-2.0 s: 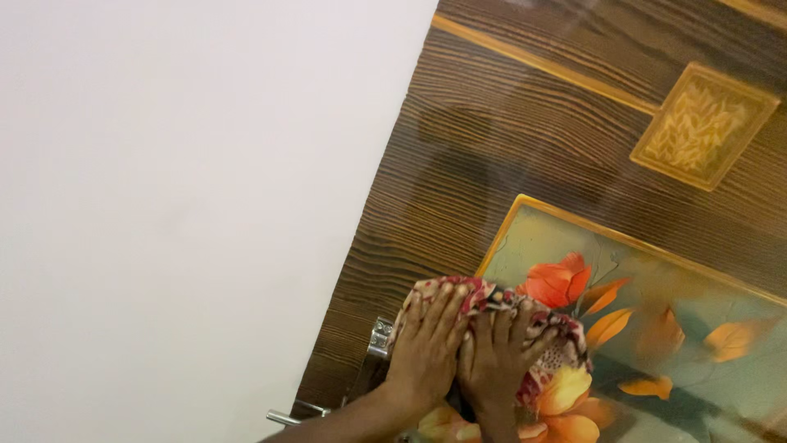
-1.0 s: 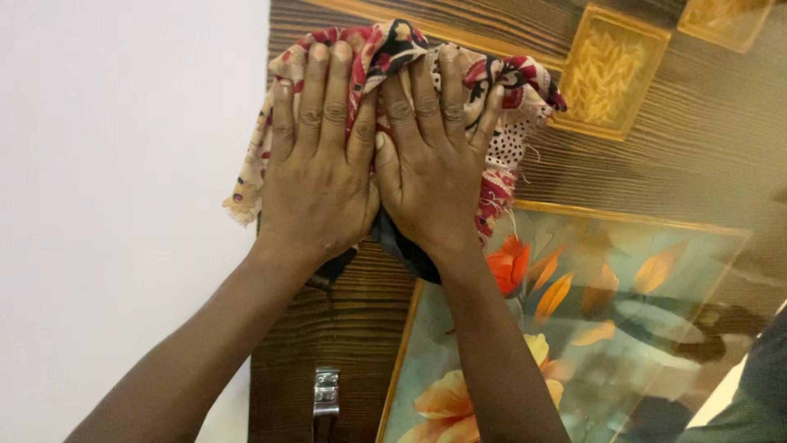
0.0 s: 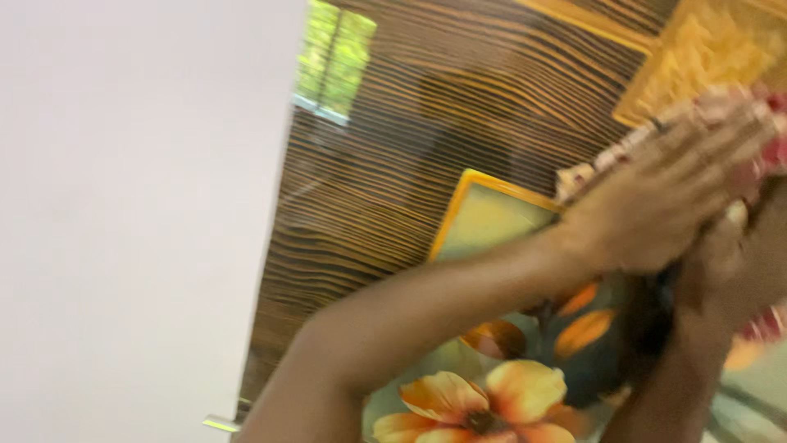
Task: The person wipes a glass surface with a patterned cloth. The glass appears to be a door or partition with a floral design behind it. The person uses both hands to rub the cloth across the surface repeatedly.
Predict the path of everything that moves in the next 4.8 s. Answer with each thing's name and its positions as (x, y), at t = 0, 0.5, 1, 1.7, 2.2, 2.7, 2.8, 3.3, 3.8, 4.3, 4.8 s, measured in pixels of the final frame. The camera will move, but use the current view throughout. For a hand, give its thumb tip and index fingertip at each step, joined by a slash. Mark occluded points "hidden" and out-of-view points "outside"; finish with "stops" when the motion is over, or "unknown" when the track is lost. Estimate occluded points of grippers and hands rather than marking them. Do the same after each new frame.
red, cream and black patterned cloth: (713, 197) (605, 223) (486, 69) (439, 265) (573, 247) (762, 212) (760, 236) (577, 401) outside (450, 334) (457, 103)
left hand: (713, 200)/(773, 143) (578, 226)/(620, 176) (439, 61)/outside (403, 281)/(413, 222) (552, 271)/(573, 194) (738, 218)/(774, 157) (724, 247)/(760, 192) (549, 416)/(562, 368) outside (426, 339)/(428, 290) (429, 96)/(438, 37)
right hand: (731, 219)/(747, 182) (594, 217)/(659, 189) (445, 43)/outside (407, 274)/(435, 238) (555, 247)/(584, 206) (746, 208)/outside (744, 237)/outside (559, 401)/(581, 382) outside (432, 333)/(452, 305) (433, 91)/(462, 54)

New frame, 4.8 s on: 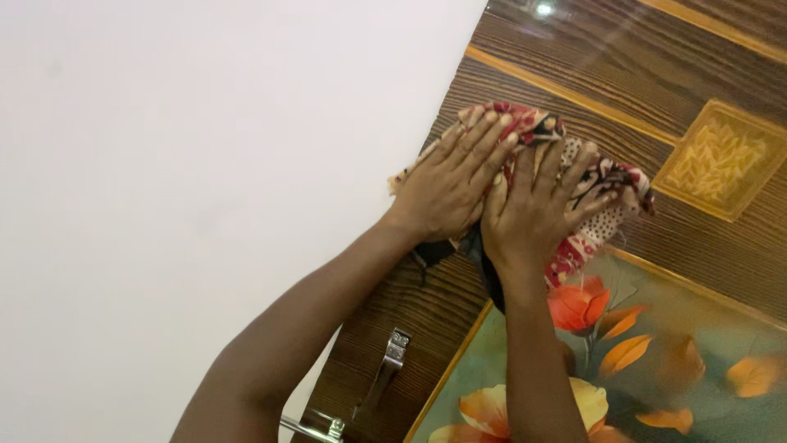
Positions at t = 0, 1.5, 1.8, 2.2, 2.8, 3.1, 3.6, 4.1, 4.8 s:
red, cream and black patterned cloth: (523, 187) (612, 273) (775, 243) outside outside outside (737, 295) (582, 131) (480, 199)
left hand: (496, 180)/(510, 128) (592, 280)/(611, 215) (753, 252)/outside outside outside/(748, 423) outside (708, 301)/(769, 242) (537, 136)/(567, 48) (450, 217)/(450, 150)
right hand: (500, 173)/(532, 138) (599, 266)/(627, 230) (768, 240)/outside outside outside/(778, 439) outside (710, 291)/(780, 262) (551, 128)/(599, 70) (456, 201)/(474, 156)

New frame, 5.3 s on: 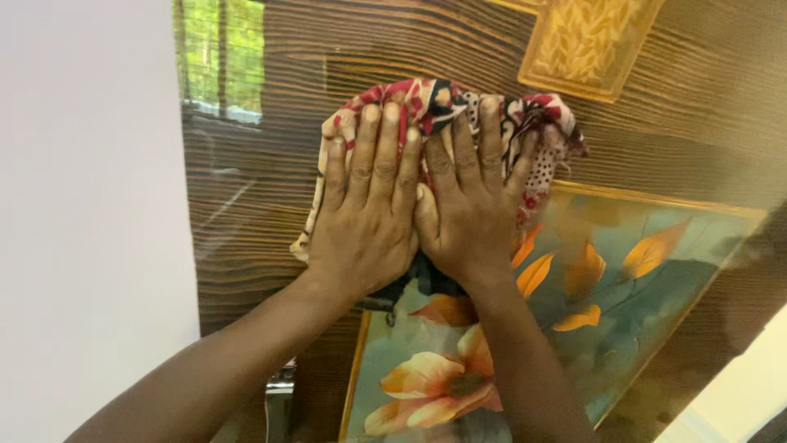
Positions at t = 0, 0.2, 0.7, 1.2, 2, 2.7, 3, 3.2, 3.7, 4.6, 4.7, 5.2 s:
red, cream and black patterned cloth: (433, 172) (519, 129) (670, 104) (625, 261) (400, 426) (445, 256) (535, 112) (612, 64) (716, 153) (538, 198) (480, 179) (296, 264)
left hand: (410, 196)/(404, 129) (491, 151)/(494, 79) (641, 126)/(664, 55) (610, 280)/(626, 231) outside/(373, 415) (417, 272)/(421, 216) (507, 125)/(515, 44) (586, 79)/outside (699, 166)/(738, 95) (512, 213)/(545, 150) (450, 194)/(477, 129) (226, 301)/(216, 232)
right hand: (421, 182)/(434, 130) (505, 142)/(525, 81) (663, 118)/(691, 60) (619, 270)/(652, 236) (392, 425)/(410, 396) (430, 255)/(445, 209) (519, 113)/(538, 54) (599, 65)/outside (718, 156)/(758, 111) (530, 199)/(581, 145) (469, 176)/(512, 117) (247, 286)/(266, 230)

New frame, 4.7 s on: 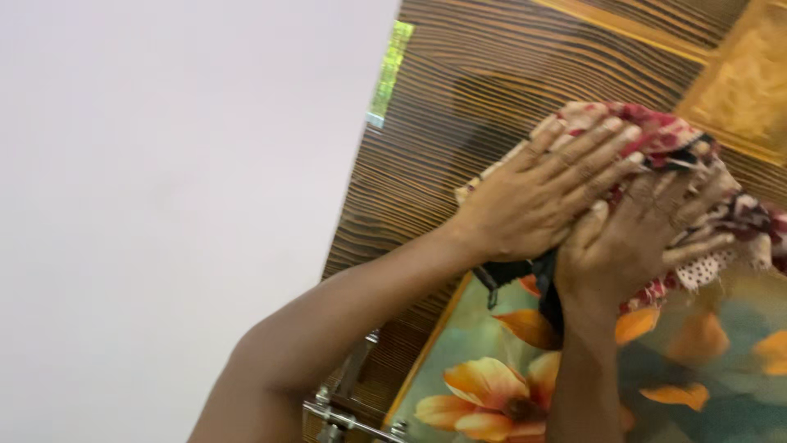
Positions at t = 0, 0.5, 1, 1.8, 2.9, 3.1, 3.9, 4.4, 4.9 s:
red, cream and black patterned cloth: (621, 197) (444, 221) (411, 227) (716, 111) outside (705, 381) (383, 421) (307, 434) (410, 309)
left hand: (590, 200)/(634, 152) (388, 231)/(400, 179) (383, 242)/(384, 186) (675, 106)/(720, 22) (769, 335)/outside (670, 395)/(714, 354) (346, 431)/(344, 392) outside/(266, 411) (395, 325)/(387, 276)
right hand: (610, 192)/(669, 151) (402, 226)/(427, 190) (390, 229)/(404, 192) (697, 96)/(748, 34) (781, 328)/outside (687, 382)/(758, 370) (354, 427)/(371, 401) outside/(287, 418) (401, 323)/(408, 288)

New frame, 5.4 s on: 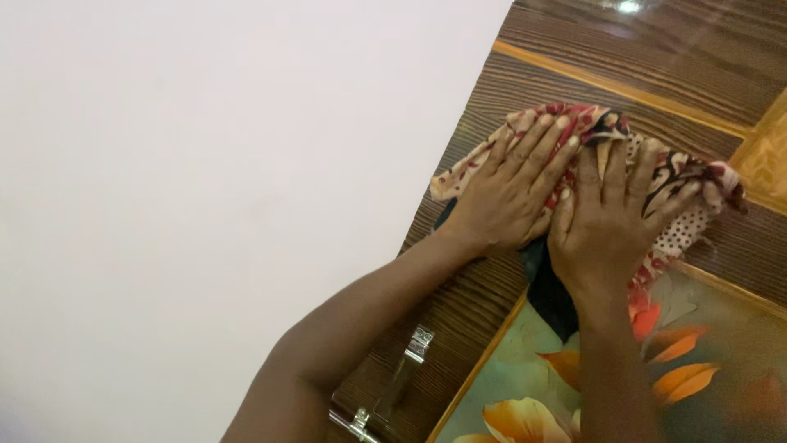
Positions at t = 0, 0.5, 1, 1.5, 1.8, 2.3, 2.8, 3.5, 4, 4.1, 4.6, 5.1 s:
red, cream and black patterned cloth: (590, 197) (559, 108) (516, 252) (533, 317) outside outside outside outside outside (752, 221) (627, 385) (700, 270)
left hand: (562, 199)/(570, 135) (539, 120)/(546, 61) (483, 261)/(490, 212) (539, 340)/(539, 273) outside outside outside outside outside (756, 247)/outside (589, 401)/(615, 341) (663, 269)/(697, 174)
right hand: (565, 189)/(586, 151) (547, 107)/(564, 69) (497, 261)/(516, 228) (536, 331)/(553, 288) outside outside outside outside outside outside (598, 391)/(647, 347) (674, 256)/(729, 192)

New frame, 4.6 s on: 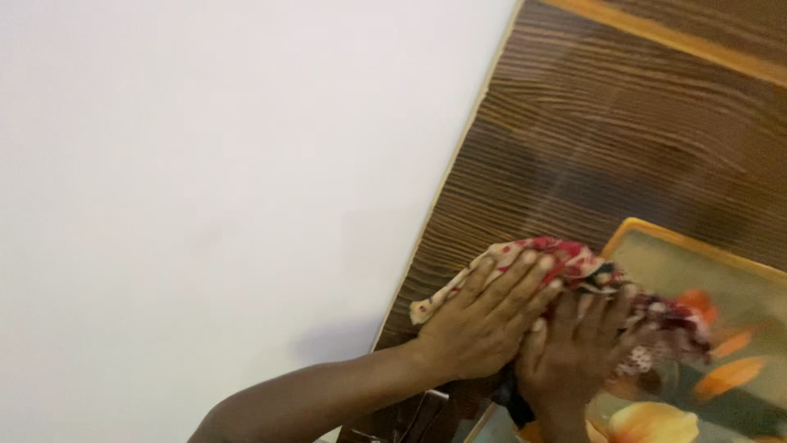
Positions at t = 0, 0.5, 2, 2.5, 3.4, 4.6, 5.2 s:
red, cream and black patterned cloth: (559, 308) (604, 212) outside outside outside (588, 295) (748, 277)
left hand: (530, 324)/(548, 275) (578, 213)/(598, 136) outside outside outside (564, 319)/(578, 261) (741, 312)/(767, 228)
right hand: (539, 316)/(576, 277) (587, 203)/(625, 148) outside outside outside (565, 313)/(594, 272) (737, 290)/(774, 241)

